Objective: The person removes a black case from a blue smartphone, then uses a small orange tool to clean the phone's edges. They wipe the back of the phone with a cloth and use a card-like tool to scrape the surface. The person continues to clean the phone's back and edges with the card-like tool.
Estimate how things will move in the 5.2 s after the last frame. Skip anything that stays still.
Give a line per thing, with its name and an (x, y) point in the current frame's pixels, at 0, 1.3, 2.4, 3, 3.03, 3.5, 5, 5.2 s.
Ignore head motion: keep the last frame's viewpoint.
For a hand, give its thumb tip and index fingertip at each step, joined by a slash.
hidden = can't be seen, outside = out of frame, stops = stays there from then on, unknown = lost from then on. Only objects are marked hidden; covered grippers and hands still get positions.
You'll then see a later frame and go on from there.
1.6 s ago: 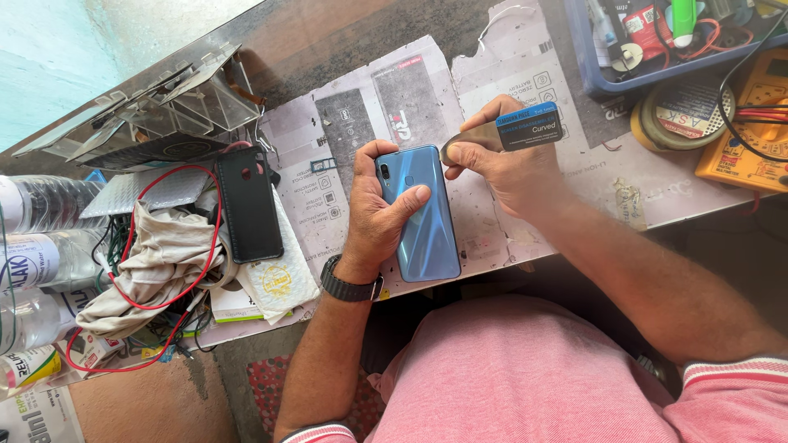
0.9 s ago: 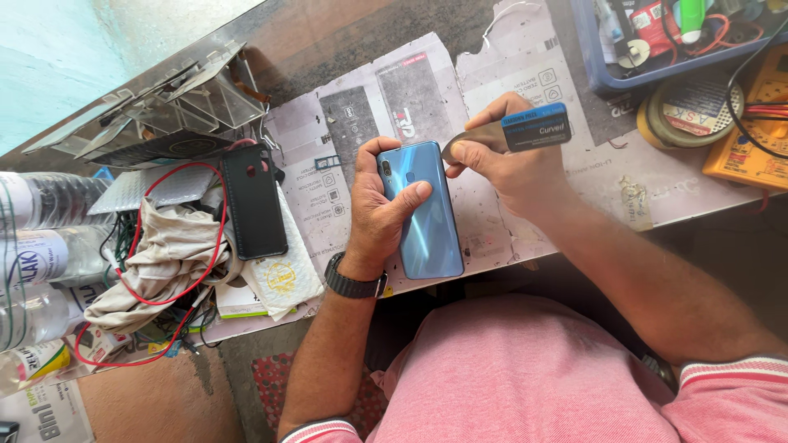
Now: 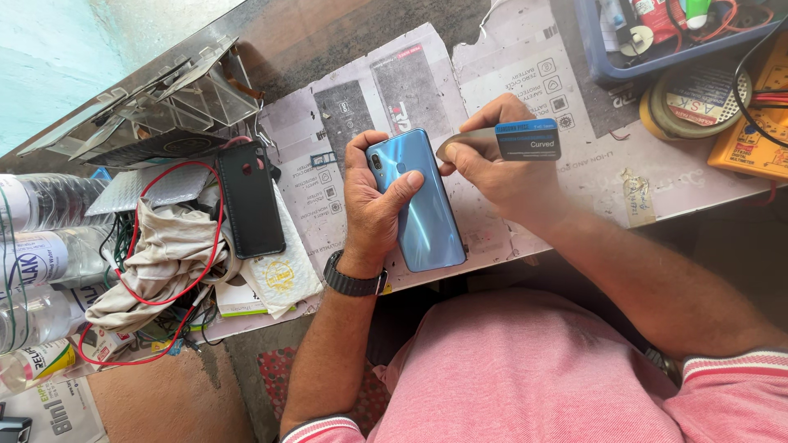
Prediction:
metal pry card with blue-black grip: (500, 143) (497, 185) (495, 194) (500, 193) (499, 193) (505, 181) stops
right hand: (451, 151)/(471, 135) (457, 175)/(476, 165) (455, 179)/(479, 172) (458, 180)/(480, 173) (458, 180)/(480, 172) (463, 185)/(479, 171) (458, 187)/(474, 174) (456, 188)/(471, 176)

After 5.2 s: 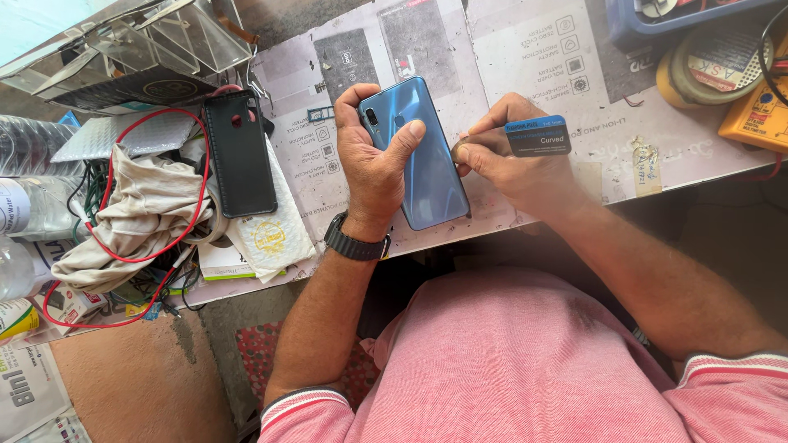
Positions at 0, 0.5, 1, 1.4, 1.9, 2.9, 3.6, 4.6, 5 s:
blue smartphone: (415, 154) (416, 156) (412, 151) (411, 151) (408, 164) (400, 155) (405, 160) (389, 147) (371, 131)
metal pry card with blue-black grip: (511, 139) (513, 142) (509, 153) (509, 160) (495, 153) (494, 166) (490, 177) (501, 169) (463, 199)
left hand: (419, 125)/(378, 90) (420, 126)/(381, 92) (414, 122)/(375, 88) (409, 121)/(370, 86) (384, 139)/(406, 83) (389, 127)/(389, 73) (397, 128)/(404, 78) (371, 121)/(362, 71) (347, 108)/(329, 61)
right hand: (463, 149)/(480, 137) (463, 155)/(478, 140) (461, 167)/(472, 155) (467, 173)/(474, 159) (470, 174)/(473, 162) (462, 185)/(465, 179) (463, 199)/(467, 192) (471, 180)/(483, 175) (442, 203)/(447, 197)

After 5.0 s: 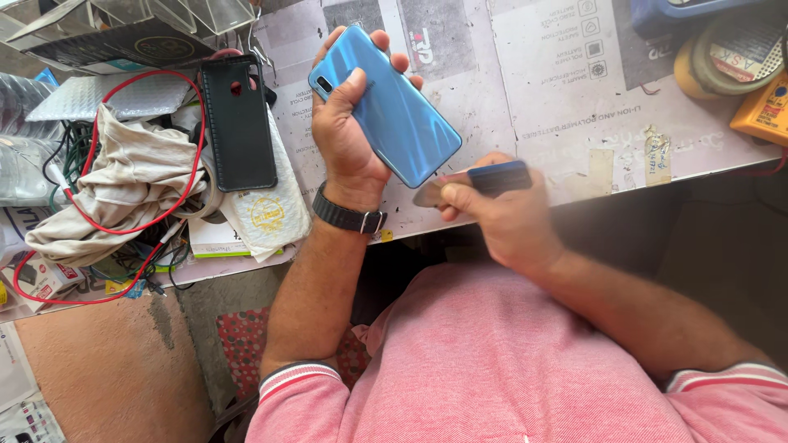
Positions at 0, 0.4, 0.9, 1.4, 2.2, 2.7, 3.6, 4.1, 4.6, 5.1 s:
blue smartphone: (385, 107) (389, 112) (393, 113) (396, 113) (395, 116) (399, 106) (423, 87) (452, 144) (445, 163) (440, 155)
metal pry card with blue-black grip: (475, 182) (542, 134) (529, 128) (528, 128) (503, 148) (529, 130) (552, 133) (573, 57) (516, 57) (545, 74)
left hand: (363, 80)/(346, 30) (360, 80)/(349, 25) (370, 85)/(359, 24) (374, 86)/(365, 24) (375, 86)/(367, 26) (360, 77)/(336, 25) (373, 67)/(340, 15) (380, 132)/(464, 107) (453, 161)/(483, 144) (449, 146)/(476, 139)
right hand: (454, 185)/(459, 179) (502, 142)/(511, 138) (500, 135)/(517, 132) (497, 139)/(508, 132) (476, 162)/(479, 154) (482, 139)/(487, 134) (497, 133)/(491, 130) (519, 107)/(517, 108) (515, 113)/(507, 87) (500, 112)/(509, 102)

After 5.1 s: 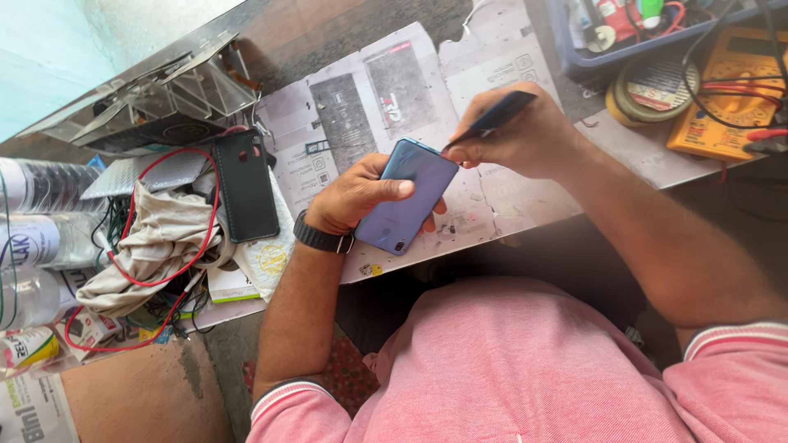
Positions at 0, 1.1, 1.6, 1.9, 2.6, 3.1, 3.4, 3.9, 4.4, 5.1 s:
blue smartphone: (406, 196) (405, 189) (404, 186) (405, 188) (405, 181) (406, 181) (406, 183) (403, 177) (401, 171) (406, 178)
metal pry card with blue-black grip: (485, 123) (501, 145) (496, 139) (492, 129) (486, 143) (483, 139) (480, 144) (482, 148) (451, 175) (512, 100)
left hand: (410, 188)/(438, 179) (408, 176)/(436, 168) (406, 168)/(430, 159) (410, 172)/(431, 163) (403, 161)/(426, 151) (404, 161)/(427, 154) (405, 161)/(426, 156) (399, 153)/(421, 145) (398, 147)/(422, 137) (408, 156)/(433, 145)
right hand: (453, 156)/(460, 147) (461, 157)/(470, 155) (461, 155)/(469, 149) (457, 157)/(463, 149) (453, 165)/(459, 158) (453, 166)/(457, 159) (454, 171)/(456, 161) (452, 169)/(458, 162) (430, 205)/(431, 193) (477, 119)/(485, 112)

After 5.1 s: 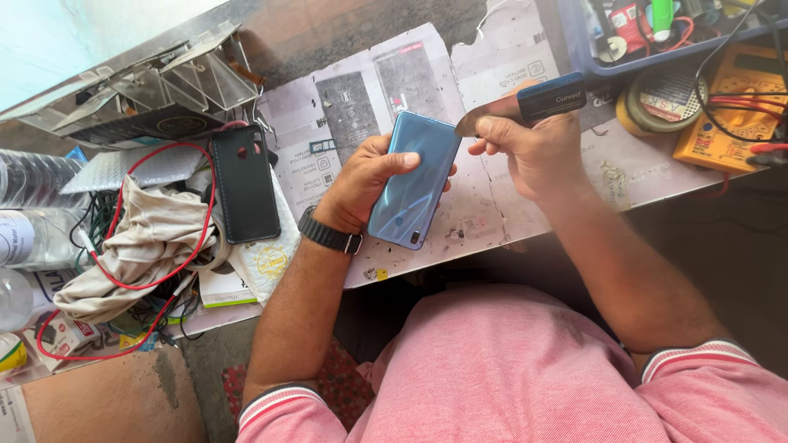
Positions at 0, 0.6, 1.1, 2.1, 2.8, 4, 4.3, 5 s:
metal pry card with blue-black grip: (521, 106) (525, 98) (506, 120) (484, 133) (484, 139) (481, 148) (479, 140) (475, 142)
left hand: (417, 158)/(440, 147) (416, 158)/(441, 147) (412, 152)/(438, 143) (387, 141)/(425, 103) (372, 119)/(426, 119) (368, 118)/(418, 117) (370, 118)/(420, 120) (373, 122)/(423, 123)
right hand: (485, 123)/(493, 116) (488, 118)/(497, 110) (471, 141)/(484, 132) (451, 161)/(451, 153) (445, 170)/(452, 161) (441, 174)/(453, 168) (442, 174)/(451, 163) (443, 177)/(444, 178)

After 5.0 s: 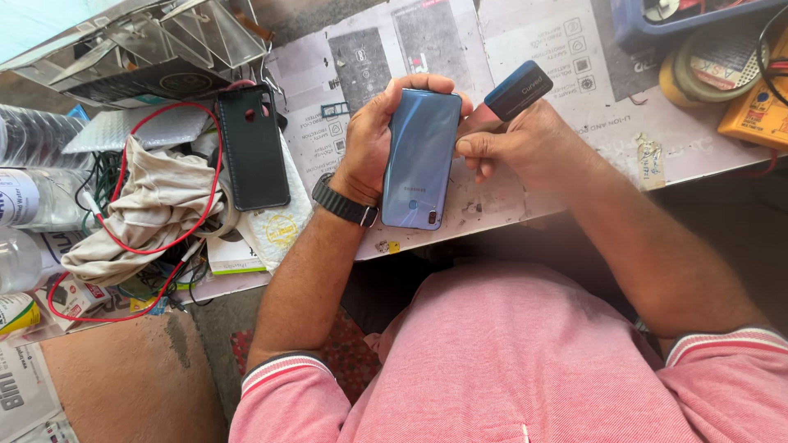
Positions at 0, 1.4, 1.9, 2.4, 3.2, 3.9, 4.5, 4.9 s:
blue smartphone: (421, 159) (422, 161) (423, 162) (417, 153) (425, 158) (412, 151) (411, 145) (411, 143)
metal pry card with blue-black grip: (499, 107) (484, 125) (485, 133) (478, 146) (508, 107) (490, 122) (491, 134) (493, 135)
left hand: (389, 82)/(443, 85) (389, 87)/(442, 88) (391, 89)/(440, 87) (381, 79)/(433, 76) (390, 76)/(447, 77) (369, 72)/(433, 69) (364, 68)/(426, 59) (363, 67)/(423, 56)
right hand: (461, 145)/(462, 146) (450, 165)/(460, 165) (451, 173)/(465, 175) (449, 185)/(467, 183) (466, 141)/(467, 134) (461, 155)/(459, 142) (456, 169)/(457, 172) (458, 171)/(466, 175)

